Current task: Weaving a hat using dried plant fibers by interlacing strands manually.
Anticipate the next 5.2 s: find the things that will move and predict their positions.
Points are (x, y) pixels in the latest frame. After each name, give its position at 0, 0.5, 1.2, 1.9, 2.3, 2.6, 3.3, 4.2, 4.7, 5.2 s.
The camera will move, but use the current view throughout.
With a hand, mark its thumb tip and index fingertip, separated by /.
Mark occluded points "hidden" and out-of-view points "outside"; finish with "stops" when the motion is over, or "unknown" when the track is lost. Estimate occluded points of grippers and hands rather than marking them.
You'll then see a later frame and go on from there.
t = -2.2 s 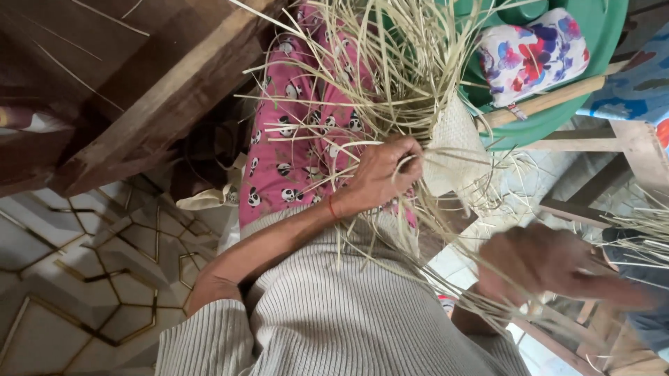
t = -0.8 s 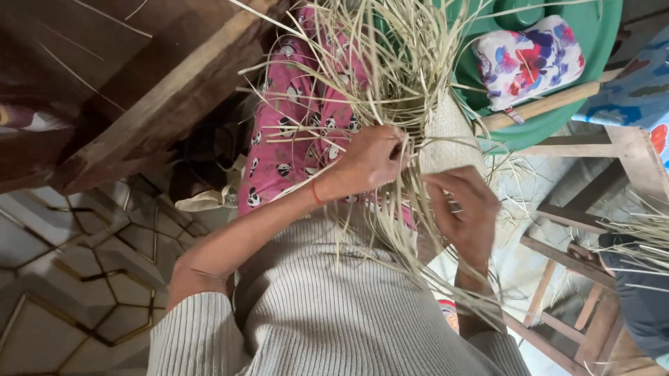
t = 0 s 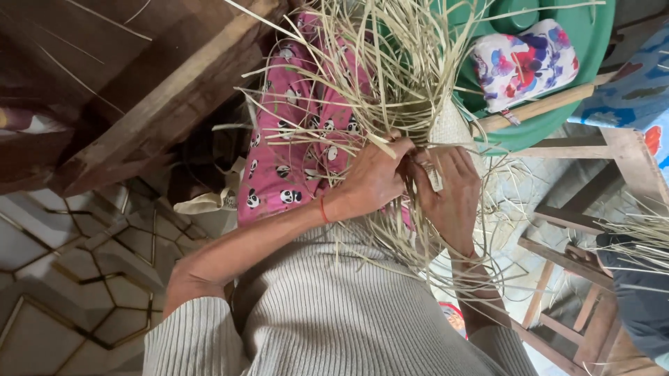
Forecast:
left hand: (394, 173)/(409, 162) (411, 171)/(415, 170) (409, 183)/(416, 182) (414, 180)/(424, 176) (413, 169)/(422, 165) (418, 167)/(422, 167) (416, 178)/(420, 176) (426, 162)/(422, 169) (426, 163)/(416, 166) (418, 152)/(416, 151)
right hand: (414, 163)/(415, 157) (424, 183)/(423, 186) (436, 179)/(438, 172) (443, 170)/(434, 171) (430, 165)/(431, 162) (431, 185)/(428, 187) (449, 168)/(439, 175) (533, 174)/(537, 176) (446, 175)/(450, 171) (457, 135)/(464, 129)

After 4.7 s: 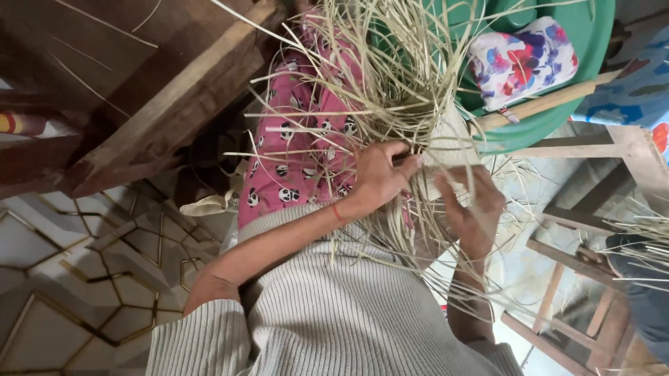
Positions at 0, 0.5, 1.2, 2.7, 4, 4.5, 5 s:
partly woven straw hat with loose fibers: (424, 134) (421, 131) (419, 125) (438, 129) (430, 126) (440, 132) (440, 125)
left hand: (420, 162)/(411, 165) (412, 152)/(412, 150) (421, 157)/(415, 145) (433, 144)/(411, 161) (397, 166)/(403, 158) (417, 156)/(409, 171) (416, 166)/(413, 159)
right hand: (440, 173)/(444, 170) (449, 134)/(456, 127) (434, 103)/(432, 101) (577, 214)/(555, 201) (418, 161)/(422, 163) (424, 168)/(422, 164) (434, 144)/(429, 140)

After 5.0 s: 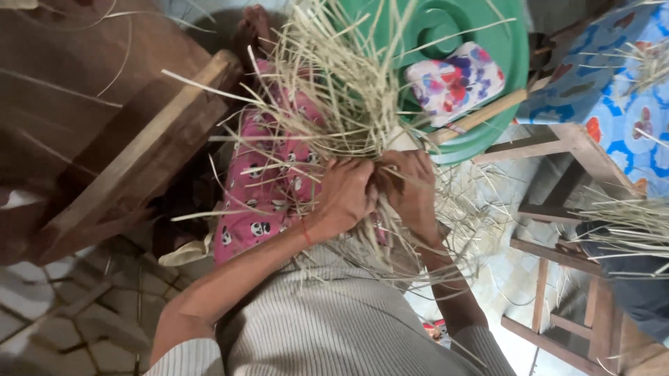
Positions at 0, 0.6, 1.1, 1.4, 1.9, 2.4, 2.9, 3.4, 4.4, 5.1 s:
left hand: (373, 187)/(369, 181) (378, 186)/(372, 183) (384, 177)/(381, 184) (381, 175)/(381, 171) (375, 171)/(374, 169) (376, 179)/(354, 183) (367, 172)/(357, 176) (372, 175)/(366, 183) (369, 184)/(376, 182) (375, 170)/(376, 169)
right hand: (381, 166)/(377, 163) (380, 163)/(385, 163) (383, 201)/(381, 188) (396, 173)/(391, 165) (384, 176)/(387, 175) (485, 271)/(483, 247) (370, 190)/(375, 181) (376, 193)/(378, 181) (383, 187)/(382, 190) (383, 168)/(383, 170)

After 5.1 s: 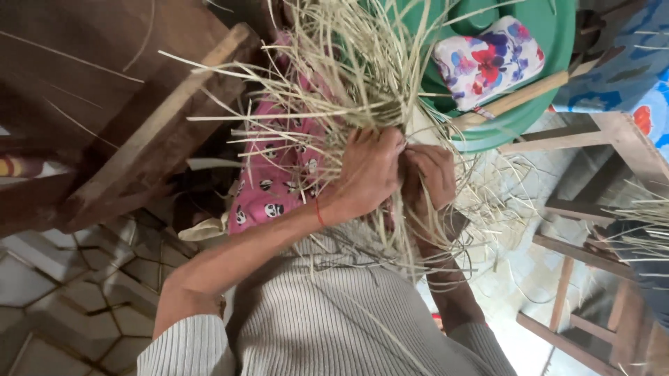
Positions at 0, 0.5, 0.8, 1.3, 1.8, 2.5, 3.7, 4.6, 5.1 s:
partly woven straw hat with loose fibers: (406, 132) (396, 130) (400, 134) (414, 139) (415, 145) (416, 153) (418, 150) (419, 154) (417, 141)
left hand: (395, 155)/(396, 153) (383, 169)/(383, 165) (387, 152)/(389, 157) (403, 181)/(400, 164) (403, 166)/(399, 175) (405, 177)/(398, 174) (398, 170)/(400, 167) (403, 168)/(391, 181) (387, 169)/(387, 174)
right hand: (405, 152)/(405, 154) (394, 154)/(394, 154) (394, 173)/(391, 169) (424, 145)/(421, 149) (414, 190)/(421, 198) (451, 167)/(454, 157) (414, 176)/(416, 170) (417, 231)/(418, 234) (414, 176)/(414, 166)

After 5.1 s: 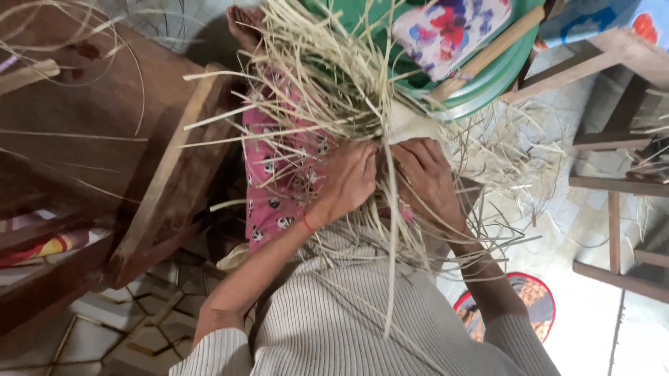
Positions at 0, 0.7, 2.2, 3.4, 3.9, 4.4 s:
partly woven straw hat with loose fibers: (389, 125) (395, 135) (405, 131) (407, 138) (404, 134) (412, 137)
left hand: (372, 159)/(374, 163) (389, 155)/(391, 156) (398, 165)/(393, 163) (403, 157)/(383, 171) (388, 169)/(388, 168) (404, 162)/(403, 165)
right hand: (391, 161)/(387, 152) (399, 165)/(396, 163) (447, 138)/(435, 128) (544, 268)/(565, 264) (401, 167)/(401, 156) (415, 165)/(411, 167)

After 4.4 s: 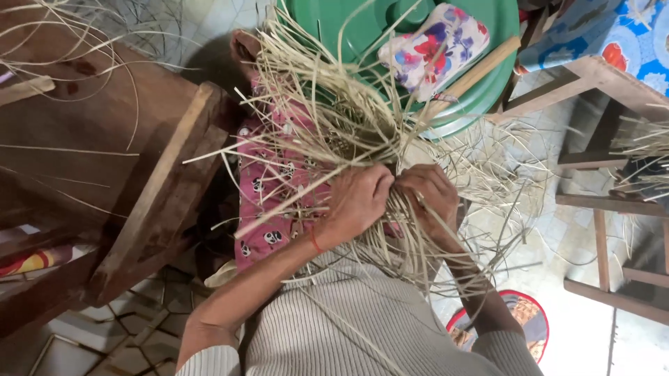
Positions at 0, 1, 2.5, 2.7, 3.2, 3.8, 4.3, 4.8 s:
partly woven straw hat with loose fibers: (397, 155) (399, 148) (355, 130) (355, 134) (356, 140) stops
left hand: (391, 178)/(390, 181) (397, 168)/(398, 172) (350, 153)/(349, 145) (349, 152)/(348, 152) (354, 148)/(350, 150) (342, 156)/(343, 165) (332, 165)/(342, 169) (338, 171)/(348, 171)
right hand: (400, 181)/(397, 183) (406, 182)/(404, 180) (354, 155)/(356, 144) (353, 164)/(361, 160) (383, 220)/(377, 213) (383, 180)/(392, 154) (351, 177)/(349, 167) (361, 163)/(353, 161)

